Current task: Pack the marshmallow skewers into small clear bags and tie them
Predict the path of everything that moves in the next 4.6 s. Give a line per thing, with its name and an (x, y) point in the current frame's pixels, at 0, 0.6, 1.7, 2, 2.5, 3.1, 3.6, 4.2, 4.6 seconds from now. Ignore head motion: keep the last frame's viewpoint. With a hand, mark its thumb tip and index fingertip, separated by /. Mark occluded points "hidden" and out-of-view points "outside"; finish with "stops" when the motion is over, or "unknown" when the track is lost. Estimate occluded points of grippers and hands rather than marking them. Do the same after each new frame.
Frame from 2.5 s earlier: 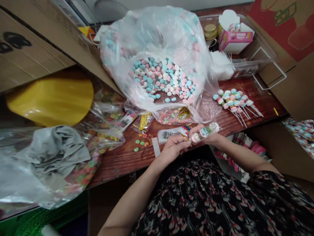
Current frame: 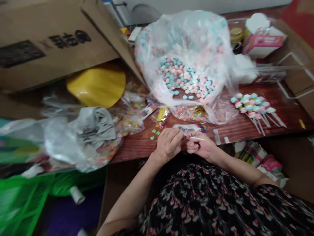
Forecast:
white, pink and blue marshmallow skewer: hidden hidden hidden (254, 106) (219, 124) (209, 130) (203, 130) (207, 131) (206, 136)
small clear printed bag: (187, 130) (187, 130) (187, 130) (187, 130) (191, 123) (191, 123) (189, 123) (196, 126) (197, 137)
right hand: (189, 139)/(189, 139) (207, 129)/(206, 130) (262, 111)/(261, 112) (268, 116)/(263, 117) (235, 132)/(233, 133) (227, 134)/(223, 135) (220, 133)/(217, 135) (226, 134)/(220, 134) (223, 135)/(218, 136)

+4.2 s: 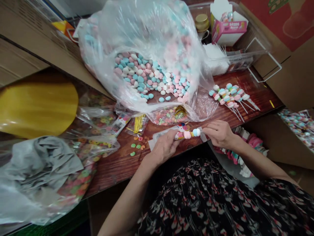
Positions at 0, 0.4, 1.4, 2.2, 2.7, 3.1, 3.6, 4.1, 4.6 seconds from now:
white, pink and blue marshmallow skewer: (189, 134) (188, 142) (186, 141) (186, 143) (185, 144) (185, 150) (182, 140) (172, 141) (173, 137)
small clear printed bag: (172, 138) (177, 146) (178, 144) (169, 146) (169, 147) (177, 153) (163, 143) (160, 142) (160, 137)
left hand: (178, 140)/(182, 133) (187, 151)/(185, 146) (184, 145)/(188, 135) (179, 152)/(179, 149) (187, 155)/(184, 150) (192, 166)/(181, 158) (182, 159)/(177, 158) (148, 133)/(154, 141) (150, 125)/(154, 135)
right hand: (208, 133)/(203, 133) (205, 136)/(200, 138) (198, 137)/(197, 139) (204, 141)/(198, 143) (203, 145)/(197, 145) (199, 148)/(194, 148) (198, 138)/(196, 140) (191, 141)/(188, 142) (190, 137)/(188, 137)

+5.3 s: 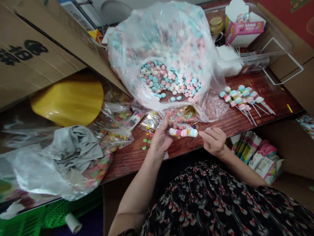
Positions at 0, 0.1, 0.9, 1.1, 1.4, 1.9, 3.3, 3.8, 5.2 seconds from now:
white, pink and blue marshmallow skewer: (184, 132) (183, 133) (176, 136) (175, 137) (174, 138) (176, 134) (172, 139) (171, 136) (180, 137)
small clear printed bag: (173, 132) (171, 131) (169, 133) (170, 134) (168, 134) (174, 133) hidden (171, 138) (180, 139)
left hand: (168, 119)/(170, 127) (167, 119)/(170, 127) (163, 120)/(168, 126) (161, 119)/(168, 127) (153, 121)/(163, 128) (170, 125)/(175, 132) unknown
right hand: (203, 136)/(197, 135) (200, 138)/(195, 136) (189, 143)/(183, 142) (188, 145)/(182, 143) (187, 149)/(181, 145) (184, 139)/(181, 141) (179, 126)/(168, 121) (173, 138)/(173, 138) (182, 136)/(179, 138)

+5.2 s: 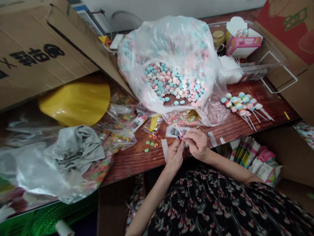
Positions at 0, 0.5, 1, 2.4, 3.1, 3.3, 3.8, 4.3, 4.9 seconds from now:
white, pink and blue marshmallow skewer: (184, 140) (186, 140) (182, 159) (185, 152) (179, 152) (180, 148) (186, 143) (190, 145) (189, 147)
small clear printed bag: (184, 142) (187, 142) (180, 161) (184, 154) (179, 154) (180, 150) (186, 146) (188, 148) (189, 149)
gold twist tie: hidden hidden hidden hidden hidden (193, 121) (191, 127) (194, 135) (188, 136)
left hand: (184, 142)/(188, 141) (187, 142)/(190, 143) (190, 147)/(189, 152) (190, 147)/(190, 150) (181, 141)/(182, 144) (182, 137)/(182, 138) (188, 132)/(189, 134) (193, 139)/(192, 138) (192, 138)/(192, 140)
right hand: (187, 138)/(184, 140) (188, 137)/(187, 140) (192, 146)/(184, 146) (200, 134)/(198, 136) (195, 122)/(193, 124) (198, 116)/(194, 118) (197, 127)/(194, 127) (198, 136)/(198, 138) (196, 138)/(188, 137)

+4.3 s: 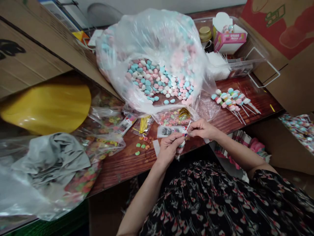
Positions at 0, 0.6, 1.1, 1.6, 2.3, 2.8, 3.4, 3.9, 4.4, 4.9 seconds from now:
white, pink and blue marshmallow skewer: (181, 145) (181, 146) (180, 146) (183, 144) (180, 165) (183, 154) (178, 131) (179, 144) (148, 178) hidden
small clear printed bag: (180, 147) (181, 149) (180, 148) (183, 145) (178, 166) (182, 154) (177, 130) (180, 146) (147, 180) hidden
gold twist tie: (185, 134) (179, 135) (179, 135) (184, 137) (191, 153) (188, 146) (183, 136) (176, 134) (154, 173) hidden
left hand: (184, 138)/(183, 137) (183, 138)/(184, 140) (184, 138)/(183, 141) (189, 142)/(187, 147) (192, 164)/(190, 166) (184, 161)/(183, 159) (191, 151)/(193, 150) (181, 144)/(184, 136) (151, 178)/(154, 174) (146, 177)/(152, 169)
right hand: (189, 135)/(189, 136) (187, 137)/(179, 137) (188, 138)/(184, 134) (188, 143)/(190, 144) (196, 164)/(193, 164) (189, 157)/(191, 156) (185, 135)/(187, 138) (181, 135)/(181, 140) (160, 166)/(161, 167) (206, 125)/(202, 127)

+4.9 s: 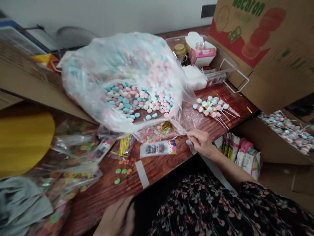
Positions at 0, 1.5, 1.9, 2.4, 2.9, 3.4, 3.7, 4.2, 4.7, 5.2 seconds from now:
blue, white and pink marshmallow skewer: hidden (195, 125) (191, 131) (194, 137) (191, 139) (192, 139) (195, 133) (169, 127) (171, 127) (188, 136)
left hand: (132, 207)/(138, 196) (166, 151)/(168, 148) (166, 150)/(166, 151) (166, 150)/(165, 152) (165, 150)/(166, 153) (166, 152)/(166, 155) (162, 150)/(161, 154) (165, 148)/(165, 152) (169, 152)/(170, 154) (169, 150)/(165, 154)
right hand: (192, 137)/(188, 139) (208, 131)/(206, 130) (204, 135)/(203, 136) (207, 135)/(204, 135) (199, 140)/(204, 145) (200, 138)/(203, 141) (208, 130)/(208, 132) (172, 143)/(176, 133) (174, 147)/(176, 136) (203, 137)/(204, 139)

